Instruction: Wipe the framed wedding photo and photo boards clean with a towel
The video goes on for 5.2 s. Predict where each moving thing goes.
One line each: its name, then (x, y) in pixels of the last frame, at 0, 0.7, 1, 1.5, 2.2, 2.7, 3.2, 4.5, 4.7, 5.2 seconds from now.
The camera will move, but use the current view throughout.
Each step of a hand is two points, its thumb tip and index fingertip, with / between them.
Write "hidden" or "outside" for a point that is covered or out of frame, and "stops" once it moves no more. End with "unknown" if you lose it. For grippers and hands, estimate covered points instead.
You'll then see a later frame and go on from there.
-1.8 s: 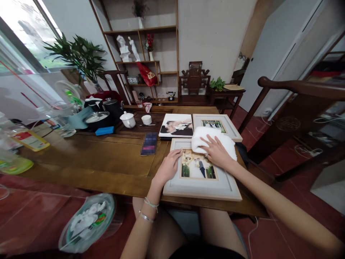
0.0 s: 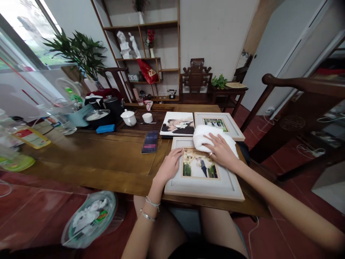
folded white towel: (215, 142) (212, 170) (209, 143) (209, 185) (200, 194) (235, 181) (206, 171) (222, 153) (213, 187) (216, 139)
right hand: (213, 153)/(202, 146) (210, 185)/(194, 178) (207, 154)/(195, 148) (202, 202)/(186, 191) (176, 207)/(172, 194) (224, 198)/(214, 189) (198, 186)/(188, 180) (219, 166)/(207, 161) (216, 206)/(198, 200) (213, 150)/(205, 143)

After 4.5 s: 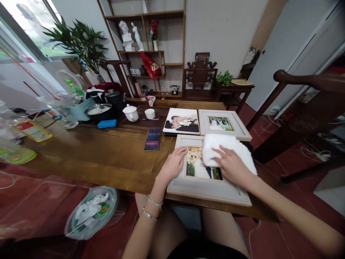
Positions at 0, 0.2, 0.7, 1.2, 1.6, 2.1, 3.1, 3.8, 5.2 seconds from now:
folded white towel: (227, 153) (219, 188) (221, 138) (215, 184) (220, 140) (222, 179) (218, 191) (222, 157) (220, 158)
right hand: (225, 166)/(212, 161) (221, 208)/(202, 201) (218, 149)/(210, 142) (211, 205)/(198, 196) (219, 152)/(208, 146) (218, 197)/(203, 191) (212, 214)/(197, 202) (217, 171)/(206, 165) (218, 170)/(206, 165)

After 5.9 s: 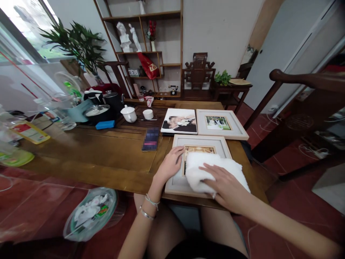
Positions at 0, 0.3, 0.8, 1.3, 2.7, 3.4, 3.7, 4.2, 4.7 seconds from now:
folded white towel: (216, 173) (216, 163) (218, 143) (216, 172) (218, 179) (216, 166) (217, 156) (216, 180) (218, 155)
right hand: (212, 189)/(200, 181) (209, 175)/(203, 169) (213, 155)/(205, 149) (216, 189)/(201, 183) (213, 196)/(200, 188) (216, 181)/(205, 178) (217, 167)/(205, 163) (213, 197)/(202, 190) (212, 169)/(200, 163)

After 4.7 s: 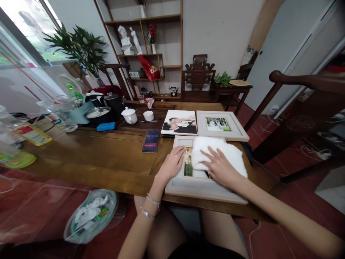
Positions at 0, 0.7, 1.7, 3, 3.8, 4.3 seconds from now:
folded white towel: (218, 156) (221, 146) (233, 169) (212, 118) (218, 143) (193, 141)
right hand: (212, 171)/(200, 164) (216, 160)/(207, 152) (237, 183)/(220, 179) (212, 131)/(200, 125) (216, 151)/(202, 147) (187, 147)/(180, 145)

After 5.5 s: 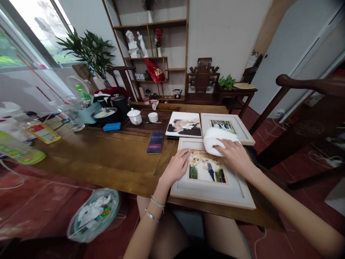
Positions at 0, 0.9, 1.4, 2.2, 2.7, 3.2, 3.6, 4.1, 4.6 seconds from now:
folded white towel: (222, 142) (224, 143) (222, 193) (224, 187) (225, 143) (220, 185) (222, 144) (221, 190) (223, 138)
right hand: (226, 153)/(214, 149) (220, 153)/(212, 146) (218, 213)/(203, 205) (223, 202)/(206, 197) (225, 155)/(214, 148) (223, 205)/(201, 195) (226, 156)/(211, 148) (231, 208)/(204, 193) (228, 150)/(217, 142)

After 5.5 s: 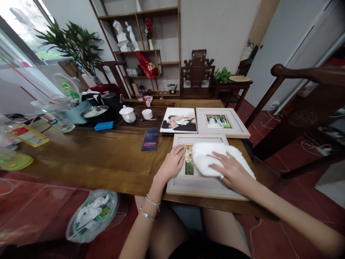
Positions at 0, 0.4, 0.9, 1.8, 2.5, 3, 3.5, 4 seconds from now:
folded white towel: (221, 160) (218, 151) (220, 171) (218, 187) (213, 160) (213, 167) (206, 191) (244, 180)
right hand: (225, 173)/(207, 167) (220, 164)/(204, 159) (224, 189)/(204, 182) (219, 210)/(198, 201) (205, 176)/(193, 168) (200, 185)/(192, 174) (183, 197)/(179, 192) (241, 196)/(224, 192)

